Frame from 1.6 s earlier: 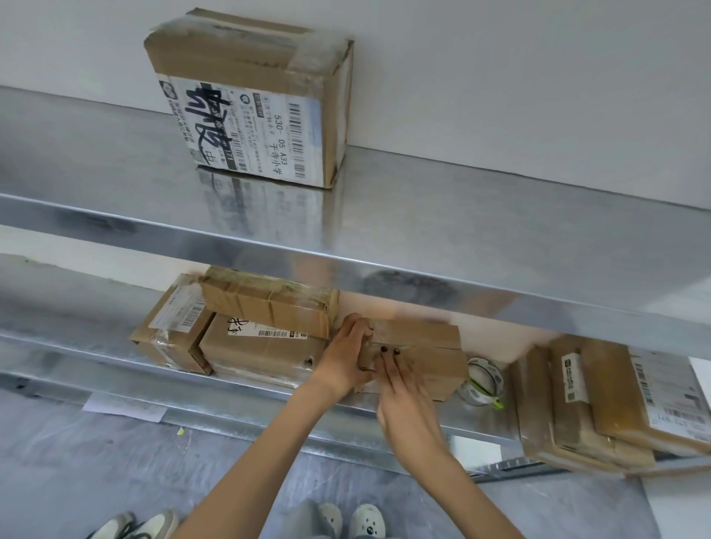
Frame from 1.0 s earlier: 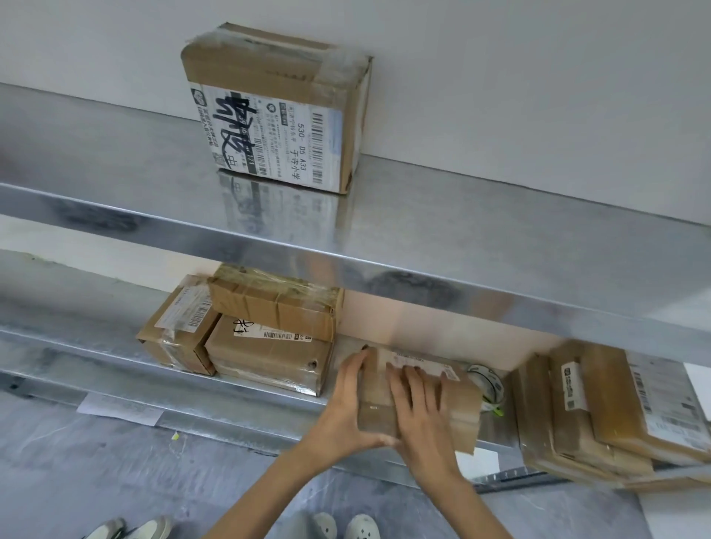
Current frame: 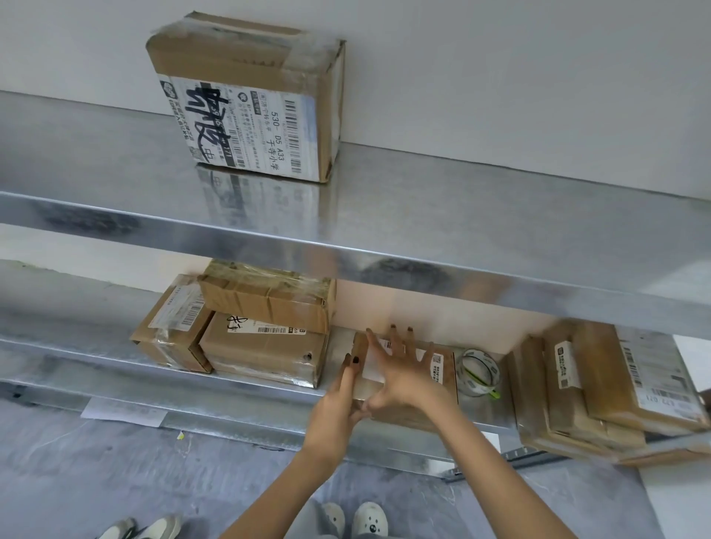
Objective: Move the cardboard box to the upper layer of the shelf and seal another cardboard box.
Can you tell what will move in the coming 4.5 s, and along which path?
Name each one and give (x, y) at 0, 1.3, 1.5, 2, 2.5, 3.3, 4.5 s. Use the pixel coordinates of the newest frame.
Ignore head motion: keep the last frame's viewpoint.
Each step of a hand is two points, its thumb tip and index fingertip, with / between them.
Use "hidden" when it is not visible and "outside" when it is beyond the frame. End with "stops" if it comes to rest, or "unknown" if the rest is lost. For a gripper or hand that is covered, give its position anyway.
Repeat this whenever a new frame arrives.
large cardboard box with red print: (405, 380) (417, 382) (420, 391) (417, 390) (418, 372) (437, 380) (454, 159)
left hand: (365, 408)/(358, 366) (396, 427)/(370, 344) (388, 442)/(356, 358) (399, 409)/(364, 352) (382, 366)/(362, 364) (364, 421)/(355, 365) (338, 159)/(308, 77)
right hand: (362, 406)/(370, 326) (377, 422)/(385, 337) (372, 455)/(392, 369) (380, 392)/(377, 345) (459, 365)/(469, 359) (543, 422)/(547, 382) (539, 135)/(586, 77)

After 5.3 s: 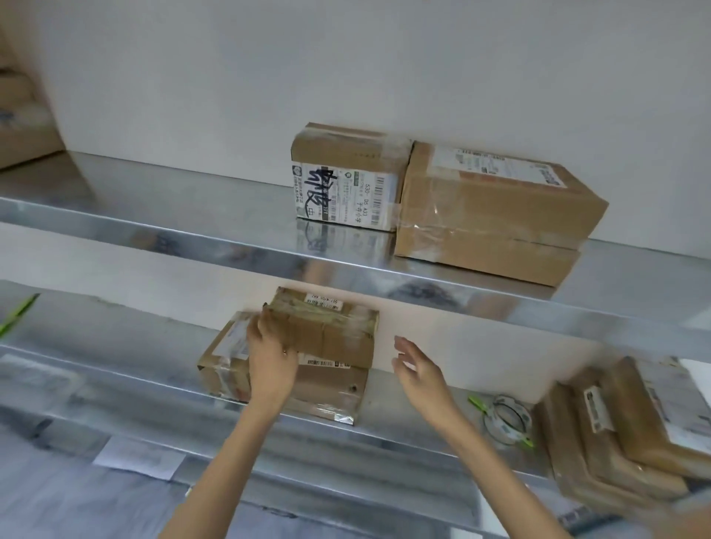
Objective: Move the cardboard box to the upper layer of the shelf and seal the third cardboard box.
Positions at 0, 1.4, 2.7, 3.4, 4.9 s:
small cardboard box with yellowish tape: (323, 326) (353, 340) (447, 400) (428, 411) (427, 411)
roll of clear tape: (508, 420) (508, 420) (508, 420) (508, 420) (496, 394)
left hand: (282, 349)/(264, 309) (329, 318)/(299, 309) (397, 416)/(401, 377) (401, 426)/(382, 388) (487, 372)/(487, 368)
right hand: (394, 362)/(390, 340) (383, 381)/(402, 363) (504, 425)/(504, 413) (485, 428)/(488, 417) (503, 404)/(505, 399)

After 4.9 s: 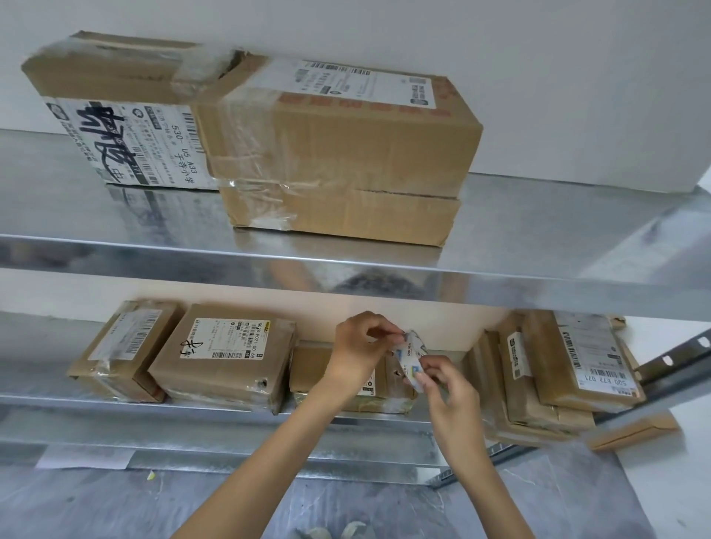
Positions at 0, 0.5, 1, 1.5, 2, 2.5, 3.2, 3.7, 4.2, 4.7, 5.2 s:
small cardboard box with yellowish tape: (353, 380) (353, 380) (353, 380) (353, 380) (353, 380) (353, 377) (352, 373) (352, 372) (355, 382) (368, 385) (366, 375)
roll of clear tape: (412, 359) (414, 406) (396, 439) (389, 436) (394, 434) (396, 439) (395, 432) (392, 431) (406, 423) (420, 434) (417, 427)
left hand: (400, 338)/(400, 334) (405, 331)/(411, 338) (393, 336)/(397, 340) (395, 351)/(394, 350) (389, 349)/(397, 352) (415, 350)/(388, 362) (413, 393)/(401, 351) (404, 354)/(397, 333) (390, 387)/(388, 343) (400, 375)/(400, 362) (392, 363)/(394, 340)
right hand: (415, 372)/(414, 368) (408, 387)/(396, 416) (401, 404)/(382, 449) (390, 397)/(373, 435) (391, 399)/(381, 438) (393, 406)/(386, 439) (393, 401)/(386, 432) (392, 399)/(388, 434) (403, 385)/(393, 422) (424, 401)/(414, 441) (414, 391)/(410, 432)

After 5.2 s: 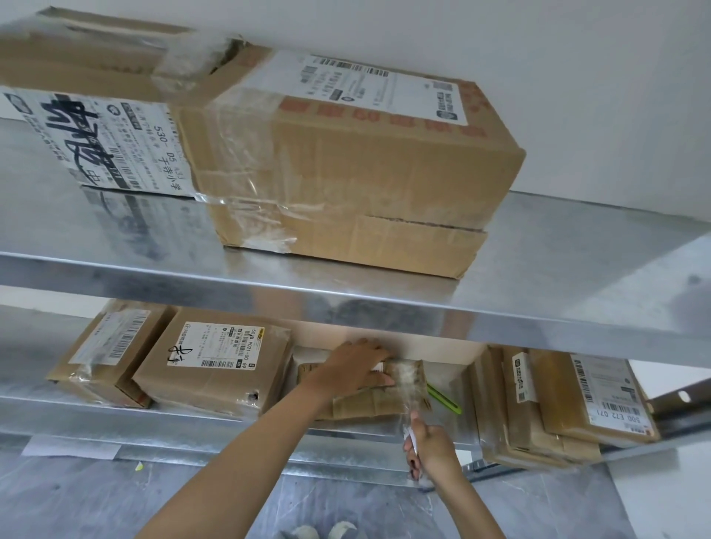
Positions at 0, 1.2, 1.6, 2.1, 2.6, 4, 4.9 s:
roll of clear tape: (413, 447) (408, 442) (407, 441) (408, 438) (407, 439) (401, 463) (404, 436)
left hand: (391, 378)/(393, 352) (394, 397)/(412, 359) (382, 400)/(416, 380) (385, 401)/(398, 354) (381, 397)/(400, 350) (387, 363)/(389, 374) (383, 408)/(396, 361)
right hand: (412, 409)/(407, 452) (403, 398)/(401, 433) (404, 396)/(401, 430) (403, 396)/(400, 434) (402, 393)/(399, 432) (402, 419)/(394, 462) (407, 403)/(398, 443)

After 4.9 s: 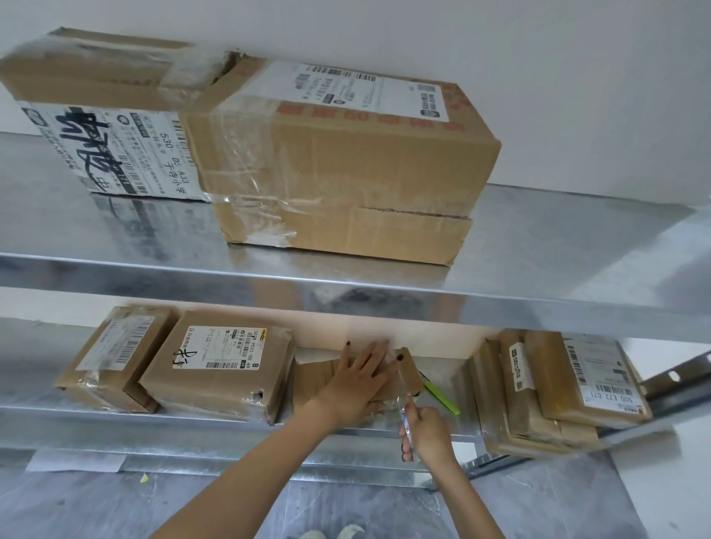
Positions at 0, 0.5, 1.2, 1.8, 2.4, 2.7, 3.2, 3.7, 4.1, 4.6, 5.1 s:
roll of clear tape: (407, 429) (414, 433) (403, 455) (398, 446) (403, 447) (398, 440) (392, 444) (392, 451) stops
green utility knife: (439, 395) (439, 395) (439, 395) (439, 395) (439, 395) (439, 395) (439, 395) (439, 395) (439, 395) (424, 383) (447, 372)
left hand: (385, 403)/(396, 356) (390, 393)/(399, 361) (382, 369)/(393, 353) (376, 357)/(367, 352) (393, 417)/(387, 413) (419, 463)/(393, 420) (411, 426)/(398, 417) (405, 420)/(398, 429) (404, 418)/(400, 426) (407, 419)/(402, 415) (402, 422)/(403, 425)
right hand: (408, 397)/(401, 436) (411, 386)/(400, 432) (401, 411)/(394, 456) (403, 440)/(392, 457) (400, 420)/(392, 443) (406, 424)/(388, 438) (430, 417)/(404, 384) (423, 420)/(395, 380) (416, 411)/(393, 381) (431, 395)/(427, 384) (442, 382)/(443, 385)

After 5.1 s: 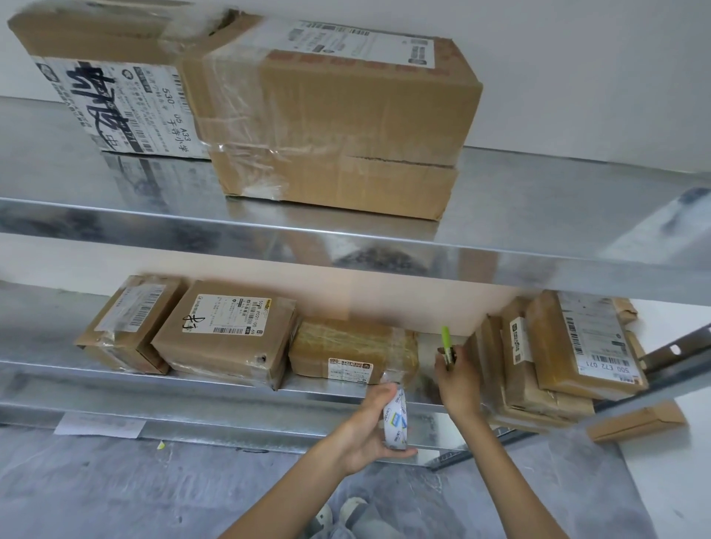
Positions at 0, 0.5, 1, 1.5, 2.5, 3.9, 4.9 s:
roll of clear tape: (394, 418) (392, 419) (388, 421) (390, 422) (391, 424) (385, 409) (390, 351)
green utility knife: (448, 347) (452, 358) (457, 353) (435, 356) (458, 350) (431, 377) hidden
left hand: (400, 389)/(402, 394) (396, 389)/(399, 398) (393, 392)/(398, 398) (392, 389)/(397, 397) (397, 390)/(398, 397) (393, 390)/(389, 379) (393, 326)/(382, 326)
right hand: (442, 355)/(443, 359) (450, 332)/(436, 333) (444, 330)/(433, 321) (429, 344)/(427, 354) (443, 340)/(447, 345) (418, 366)/(411, 358) (378, 351)/(373, 344)

